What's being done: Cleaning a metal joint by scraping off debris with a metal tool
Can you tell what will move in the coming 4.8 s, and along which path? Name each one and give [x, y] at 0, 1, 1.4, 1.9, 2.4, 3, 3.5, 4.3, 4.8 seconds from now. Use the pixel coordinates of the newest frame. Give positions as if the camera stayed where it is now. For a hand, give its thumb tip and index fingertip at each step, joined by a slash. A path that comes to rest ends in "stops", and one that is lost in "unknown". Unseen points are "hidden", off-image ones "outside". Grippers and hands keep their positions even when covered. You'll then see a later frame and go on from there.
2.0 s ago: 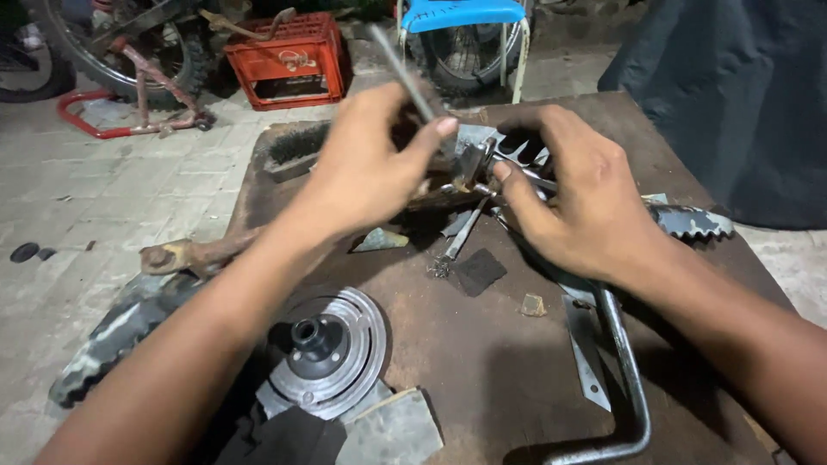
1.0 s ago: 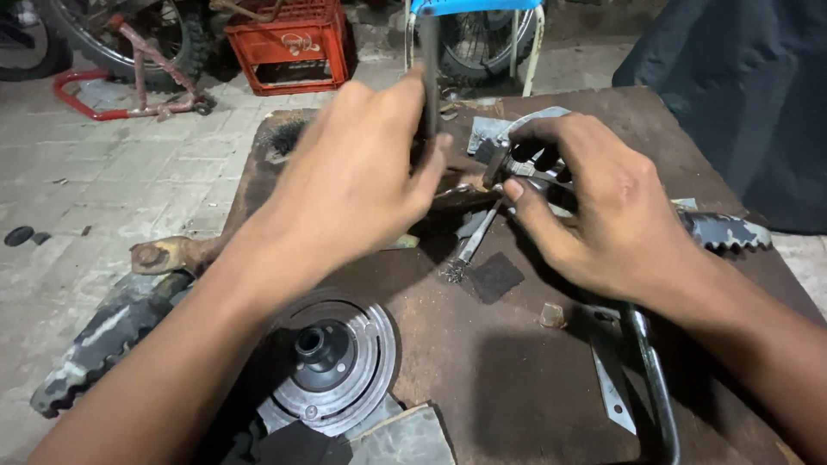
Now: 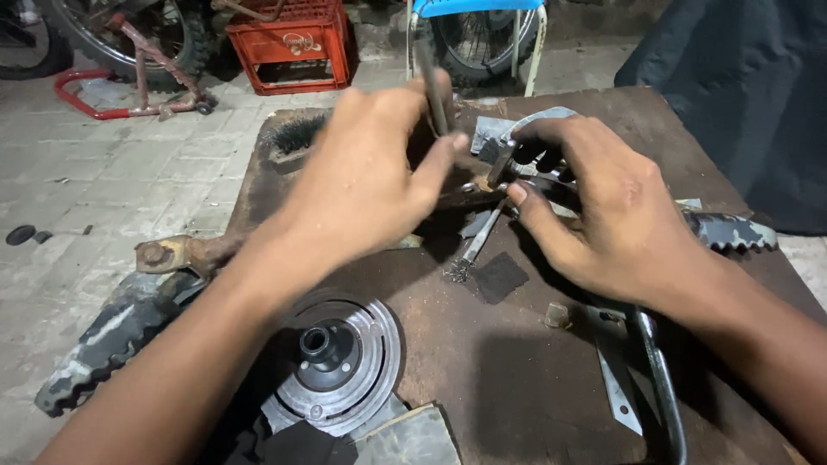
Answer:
thin metal tube tool: [433, 93] [429, 92] [433, 90] [439, 121] [448, 118] [447, 127] [442, 124] [425, 105] [411, 105]
left hand: [459, 143]/[449, 103] [441, 162]/[425, 173] [426, 146]/[434, 75] [471, 163]/[455, 163] [419, 144]/[444, 140] [461, 130]/[460, 140] [479, 149]/[465, 162] [459, 139]/[438, 153] [463, 137]/[442, 148]

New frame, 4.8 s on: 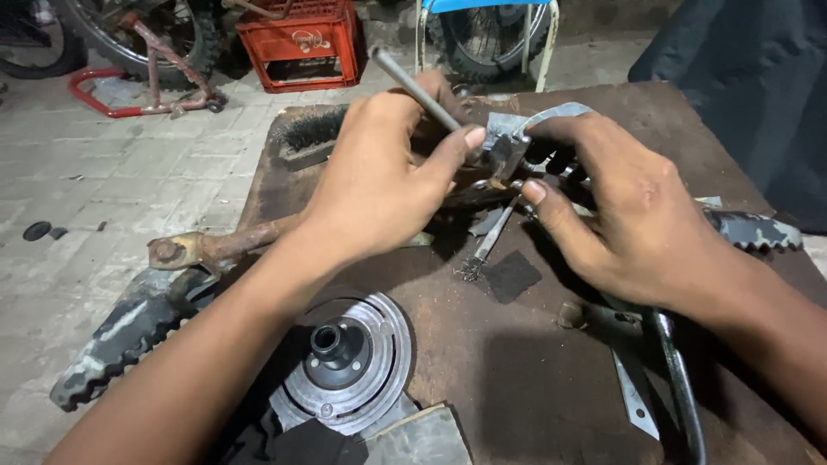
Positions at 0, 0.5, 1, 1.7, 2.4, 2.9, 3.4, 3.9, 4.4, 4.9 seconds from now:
thin metal tube tool: [424, 101] [426, 108] [434, 111] [438, 102] [465, 116] [476, 114] [482, 121] [516, 139] [501, 142] [481, 128]
left hand: [477, 133]/[455, 144] [476, 140]/[461, 152] [479, 142]/[463, 156] [473, 145]/[458, 155] [472, 155]/[453, 178] [454, 142]/[463, 123] [471, 147]/[476, 101] [504, 153]/[501, 119] [511, 162]/[504, 142] [495, 142]/[489, 131]

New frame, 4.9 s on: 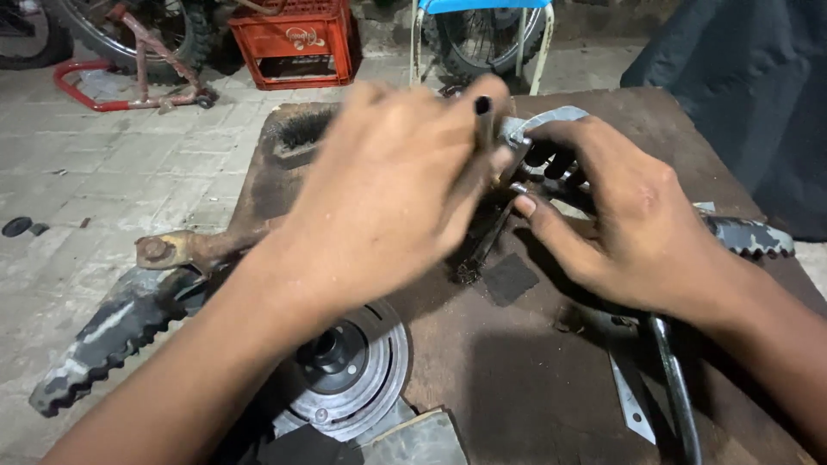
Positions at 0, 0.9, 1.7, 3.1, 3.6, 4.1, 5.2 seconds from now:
thin metal tube tool: [483, 129] [489, 347] [499, 221] [502, 191] [496, 229] [505, 229] [505, 220]
dark sandpaper piece: [508, 278] [508, 278] [508, 278] [535, 204] [549, 193] [561, 172] [555, 166]
left hand: [498, 143]/[491, 133] [534, 327]/[465, 298] [490, 266]/[451, 241] [499, 231]/[456, 211] [489, 266]/[442, 251] [484, 292]/[441, 271] [494, 268]/[448, 250]
right hand: [522, 205]/[532, 139] [523, 204]/[534, 138] [531, 196]/[536, 138] [529, 208]/[569, 107] [542, 189]/[576, 121] [557, 168]/[590, 109] [566, 159]/[582, 116]

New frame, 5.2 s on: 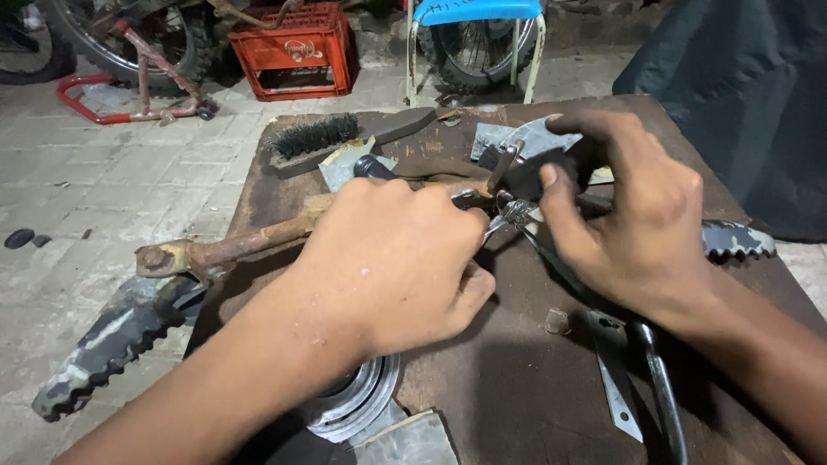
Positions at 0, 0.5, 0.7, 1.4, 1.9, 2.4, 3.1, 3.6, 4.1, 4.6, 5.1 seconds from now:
thin metal tube tool: [494, 226] [488, 228] [480, 234] [430, 119] [406, 102] [408, 111] [439, 129] [430, 122] [429, 124] [426, 113] [413, 100]
dark sandpaper piece: [538, 174] [542, 179] [548, 184] [545, 179] [542, 178] [541, 182] [536, 183] [535, 189] [482, 301] stops
left hand: [484, 272]/[440, 256] [483, 263]/[440, 248] [475, 263]/[429, 255] [400, 171]/[455, 113] [463, 89]/[453, 158] [452, 107]/[458, 158] [462, 125]/[445, 159] [466, 118]/[450, 125] [473, 120]/[457, 180] [464, 117]/[425, 183] [454, 96]/[436, 131]
right hand: [550, 167]/[564, 126] [536, 190]/[535, 152] [548, 185]/[549, 154] [559, 162]/[567, 125] [555, 167]/[562, 132] [554, 166]/[567, 132] [552, 170]/[562, 138] [542, 181]/[547, 155] [496, 250]/[503, 233] [501, 232]/[505, 224] [504, 228]/[507, 223]

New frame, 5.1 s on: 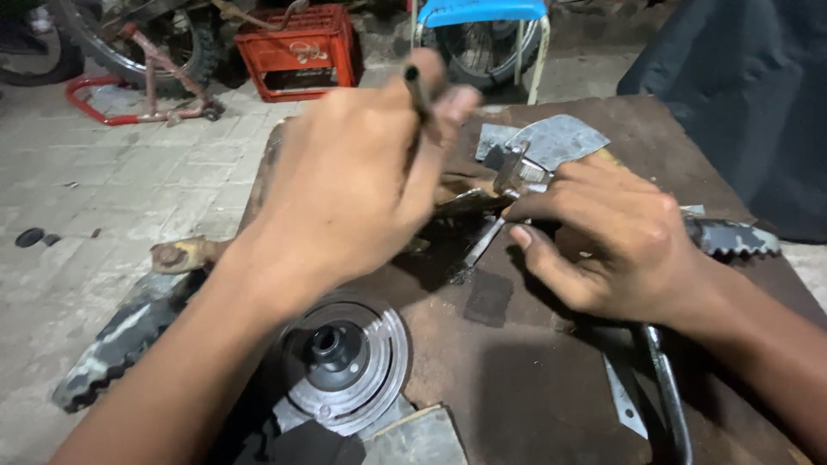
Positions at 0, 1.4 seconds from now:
thin metal tube tool: [421, 101] [456, 111]
left hand: [461, 97]/[443, 131] [480, 127]/[449, 138]

